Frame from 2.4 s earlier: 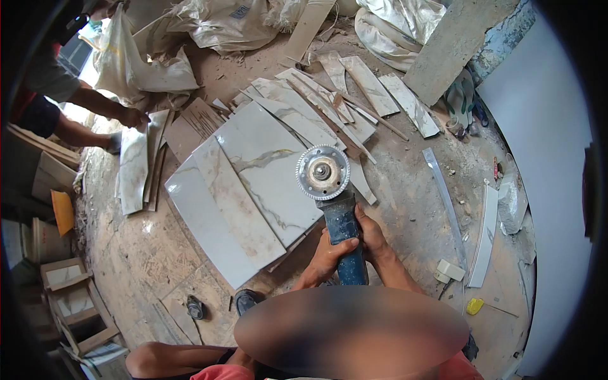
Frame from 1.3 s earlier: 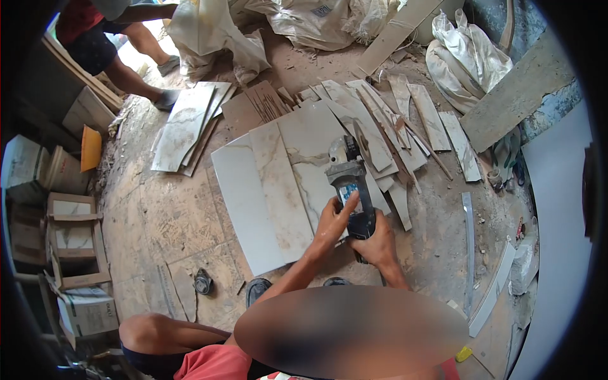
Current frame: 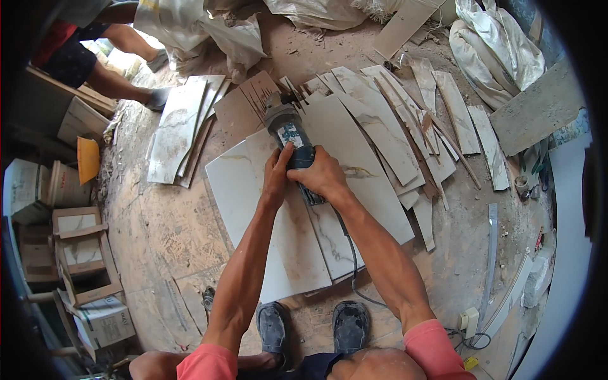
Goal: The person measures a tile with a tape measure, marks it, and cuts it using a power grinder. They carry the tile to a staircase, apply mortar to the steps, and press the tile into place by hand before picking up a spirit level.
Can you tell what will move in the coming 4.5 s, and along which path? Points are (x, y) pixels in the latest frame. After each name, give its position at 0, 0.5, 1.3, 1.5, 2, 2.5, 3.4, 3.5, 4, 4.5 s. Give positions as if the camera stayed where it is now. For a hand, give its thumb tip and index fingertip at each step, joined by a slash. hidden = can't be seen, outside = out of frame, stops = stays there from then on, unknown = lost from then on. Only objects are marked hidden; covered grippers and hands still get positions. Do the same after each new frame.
blue angle grinder: (295, 147) (293, 146) (293, 147) (292, 147) (292, 146) (293, 146) (298, 158) (299, 159) (302, 167) (305, 173)
left hand: (288, 143)/(295, 147) (286, 144)/(295, 148) (286, 144)/(295, 148) (287, 145)/(295, 149) (286, 144)/(295, 149) (286, 140)/(296, 146) (292, 154)/(301, 160) (292, 155)/(302, 162) (297, 164)/(305, 168) (301, 171)/(309, 177)
right hand: (291, 176)/(313, 159) (289, 174)/(311, 157) (288, 173)/(311, 157) (288, 172)/(311, 156) (288, 172)/(313, 156) (290, 168)/(311, 158) (294, 183)/(315, 172) (295, 185)/(315, 173) (300, 190)/(310, 185) (306, 199)/(320, 190)

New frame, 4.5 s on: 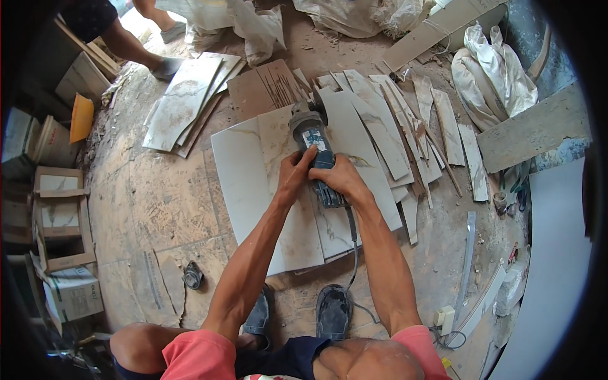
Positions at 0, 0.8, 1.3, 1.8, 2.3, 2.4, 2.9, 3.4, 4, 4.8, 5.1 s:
blue angle grinder: (314, 152) (319, 165) (323, 175) (328, 186) (331, 192) (332, 194) (334, 202) (338, 210) (342, 222) (348, 236) (351, 243)
left hand: (313, 148)/(315, 158) (320, 164)/(320, 171) (324, 175)/(326, 182) (329, 187)/(329, 193) (332, 196)/(332, 199) (333, 197)/(332, 201) (336, 208)/(335, 213) (340, 218)/(338, 222) (345, 232)/(343, 231) (349, 247)/(347, 244) (353, 255)/(349, 251)
right hand: (314, 174)/(325, 170) (321, 191)/(328, 187) (324, 205)/(334, 195) (328, 215)/(340, 204) (332, 225)/(345, 212) (333, 226)/(345, 212) (336, 236)/(350, 222) (339, 245)/(353, 231) (344, 258)/(358, 242) (349, 272)/(362, 254) (352, 279)/(365, 262)

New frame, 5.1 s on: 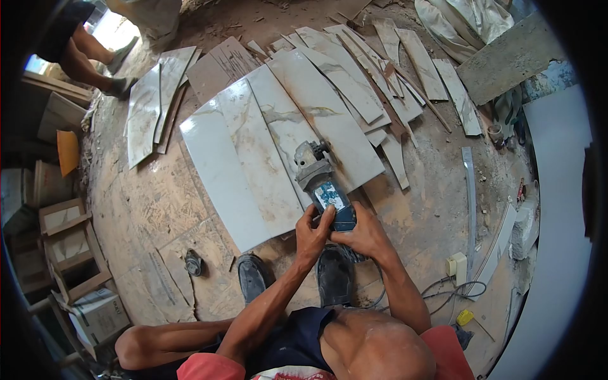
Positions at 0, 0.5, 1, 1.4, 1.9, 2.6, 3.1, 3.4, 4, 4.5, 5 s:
blue angle grinder: (328, 197) (331, 203) (335, 208) (338, 215) (342, 221) (345, 227) (346, 231) (345, 219) (340, 205) (435, 219) (456, 213)
left hand: (331, 209)/(329, 206) (336, 217)/(333, 212) (339, 223)/(334, 215) (343, 229)/(339, 221) (346, 235)/(341, 228) (350, 242)/(343, 233) (351, 247)/(347, 239) (352, 236)/(346, 226) (344, 223)/(346, 206) (335, 260)/(338, 221) (266, 152)/(224, 140)
right hand: (335, 235)/(349, 215) (339, 243)/(352, 220) (342, 247)/(353, 225) (344, 253)/(355, 229) (348, 259)/(359, 236) (350, 265)/(361, 242) (353, 270)/(364, 247) (351, 260)/(364, 236) (341, 251)/(359, 222) (419, 244)/(431, 235) (439, 230)/(454, 232)

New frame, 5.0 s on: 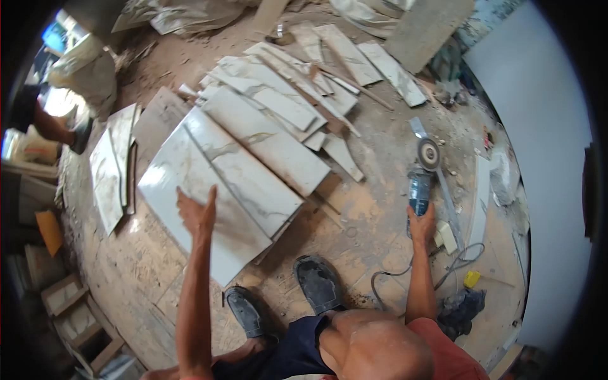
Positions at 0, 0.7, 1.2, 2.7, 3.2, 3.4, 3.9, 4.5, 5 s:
large white marble-pattern tile: (219, 190) (219, 190) (219, 190) (172, 211) (44, 314) outside hidden hidden hidden
narrow stained marble tile strip: (209, 190) (204, 186) (258, 135) (267, 129) (267, 129) (267, 129) hidden hidden hidden
wide marble tile offcut: (267, 139) (267, 139) (221, 120) (258, 139) (258, 139) (258, 139) hidden hidden hidden
left hand: (215, 189)/(176, 189) (222, 186)/(189, 198) (284, 144)/(242, 160) (102, 219)/(121, 240) unknown
right hand: (409, 208)/(426, 204) (418, 204)/(438, 201) (297, 188)/(305, 185) (412, 340)/(422, 339) unknown

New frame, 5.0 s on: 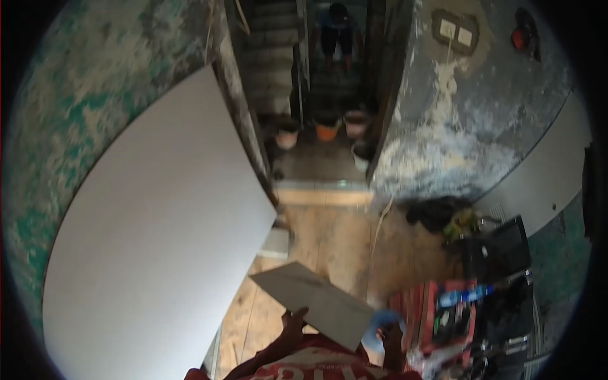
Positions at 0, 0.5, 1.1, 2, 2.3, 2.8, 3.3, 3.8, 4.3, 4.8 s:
large white marble-pattern tile: (315, 301) (317, 163) (297, 92) (287, 115) (284, 105) (271, 109) (264, 120) (265, 118) (261, 114) (274, 98)
smaller white marble-pattern tile: (276, 103) (276, 103) (276, 103) (281, 102) (287, 95) (241, 112) (224, 134) stops
left hand: (306, 307)/(302, 302) (310, 170)/(309, 171) (292, 96)/(290, 100) (288, 97)/(290, 102) (284, 89)/(286, 97) (275, 99)/(276, 103) (268, 104)/(270, 108) (267, 103)/(269, 107) (266, 99)/(267, 104) (272, 81)/(271, 87)
right hand: (399, 319)/(388, 322) (378, 193)/(375, 199) (347, 101)/(346, 104) (288, 95)/(288, 99) (293, 87)/(294, 92) (247, 99)/(246, 99) (223, 122)/(222, 124) (220, 123)/(216, 121) (268, 103)/(268, 103) (301, 85)/(305, 91)

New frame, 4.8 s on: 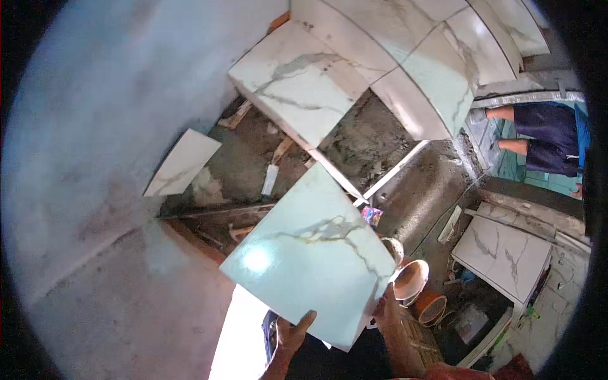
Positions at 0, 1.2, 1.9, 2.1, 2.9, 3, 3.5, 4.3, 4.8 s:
large white marble-pattern tile: (312, 255) (375, 154) stops
left hand: (315, 312)/(302, 302) (371, 189)/(366, 187) (368, 186)/(363, 185) (371, 184)/(368, 181) (371, 186)/(366, 180) (370, 185)/(366, 179) (371, 189)/(367, 187) (369, 186)/(365, 185) (368, 186)/(362, 183)
right hand: (390, 286)/(382, 286) (428, 177)/(418, 179) (429, 175)/(417, 179) (428, 175)/(418, 175) (429, 176)/(419, 179) (430, 176)/(419, 179) (431, 179)/(421, 179) (430, 174)/(419, 175) (429, 174)/(418, 176)

